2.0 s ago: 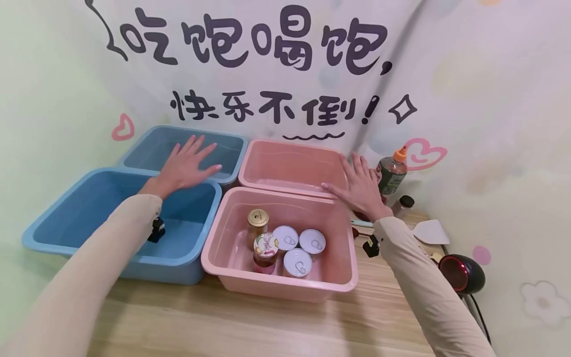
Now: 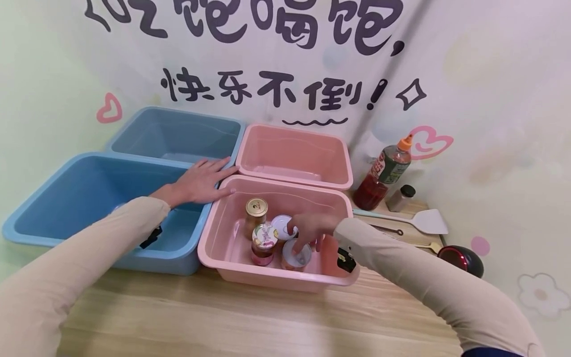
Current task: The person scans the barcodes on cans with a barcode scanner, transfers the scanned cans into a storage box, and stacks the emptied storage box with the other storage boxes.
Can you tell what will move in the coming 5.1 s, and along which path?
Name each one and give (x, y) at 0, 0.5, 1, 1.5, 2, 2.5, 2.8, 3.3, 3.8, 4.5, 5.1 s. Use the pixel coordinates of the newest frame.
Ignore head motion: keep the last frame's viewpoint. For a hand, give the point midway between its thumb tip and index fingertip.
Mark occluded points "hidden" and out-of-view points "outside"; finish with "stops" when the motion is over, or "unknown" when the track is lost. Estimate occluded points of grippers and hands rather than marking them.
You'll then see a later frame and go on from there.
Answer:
white-lidded can with orange label: (295, 258) (295, 258) (295, 258) (295, 258) (295, 258) (295, 258) (295, 258) (296, 262) (296, 262) (305, 255) (302, 241)
right hand: (291, 246) (289, 247) (285, 249) (289, 248) (287, 251) (283, 251) (283, 251) (280, 260) (281, 263) (292, 253) (296, 235)

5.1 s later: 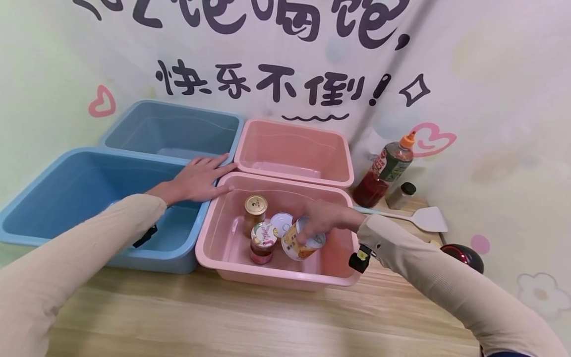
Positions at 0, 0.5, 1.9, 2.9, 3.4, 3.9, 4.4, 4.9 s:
white-lidded can with orange label: (302, 241) (311, 235) (407, 234) (428, 254) (425, 254) (427, 256) (426, 233) (391, 182)
right hand: (297, 235) (306, 230) (404, 235) (424, 257) (423, 257) (425, 258) (421, 233) (389, 178)

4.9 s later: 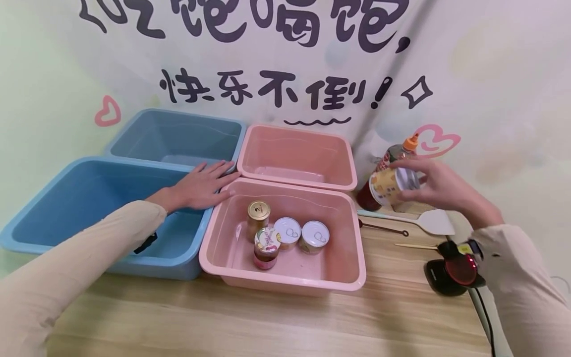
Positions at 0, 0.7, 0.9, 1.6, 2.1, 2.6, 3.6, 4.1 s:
white-lidded can with orange label: (393, 185) (331, 159) (316, 158) (276, 161) (270, 166) (267, 169) hidden hidden
right hand: (391, 182) (328, 155) (311, 153) (270, 166) (262, 169) (259, 172) (263, 177) (266, 164)

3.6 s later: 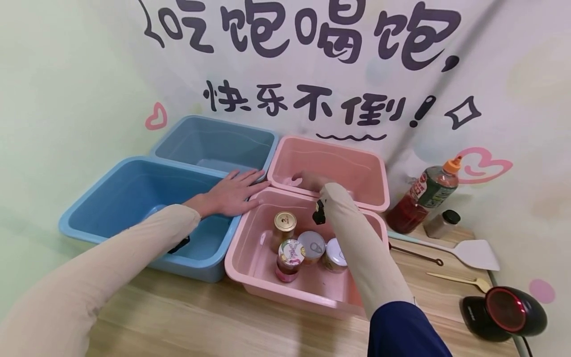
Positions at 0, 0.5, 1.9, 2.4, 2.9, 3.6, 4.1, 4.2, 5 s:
right hand: (292, 186) (297, 174) (328, 222) (334, 255) (332, 256) (328, 258) (326, 261) (326, 260) (335, 252)

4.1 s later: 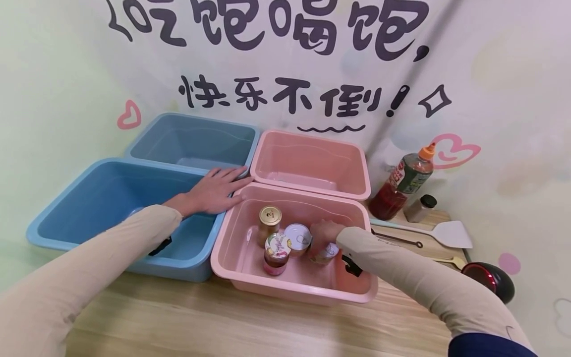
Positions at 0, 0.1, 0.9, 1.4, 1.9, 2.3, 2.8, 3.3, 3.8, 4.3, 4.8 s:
white-lidded can with green label: (323, 252) (323, 252) (328, 245) (342, 226) (384, 216) (411, 229) (433, 257) (447, 271) (435, 229) (383, 176) (330, 166)
right hand: (311, 253) (312, 252) (319, 244) (335, 224) (377, 214) (406, 229) (429, 258) (441, 272) (431, 230) (381, 174) (327, 162)

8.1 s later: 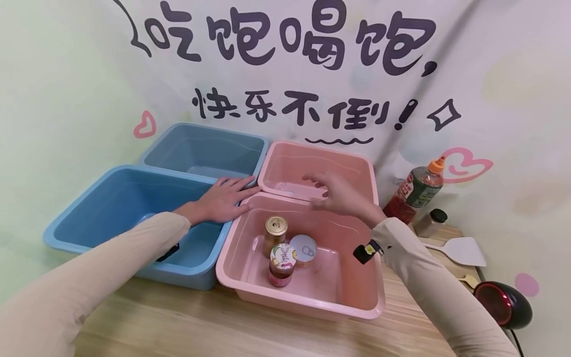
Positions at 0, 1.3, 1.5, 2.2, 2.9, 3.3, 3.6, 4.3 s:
white-lidded can with yellow label: (302, 251) (302, 251) (301, 253) (299, 253) (303, 254) (315, 246) (337, 238) (412, 245)
right hand: (305, 192) (304, 254) (301, 255) (292, 255) (297, 257) (311, 248) (334, 240) (408, 249)

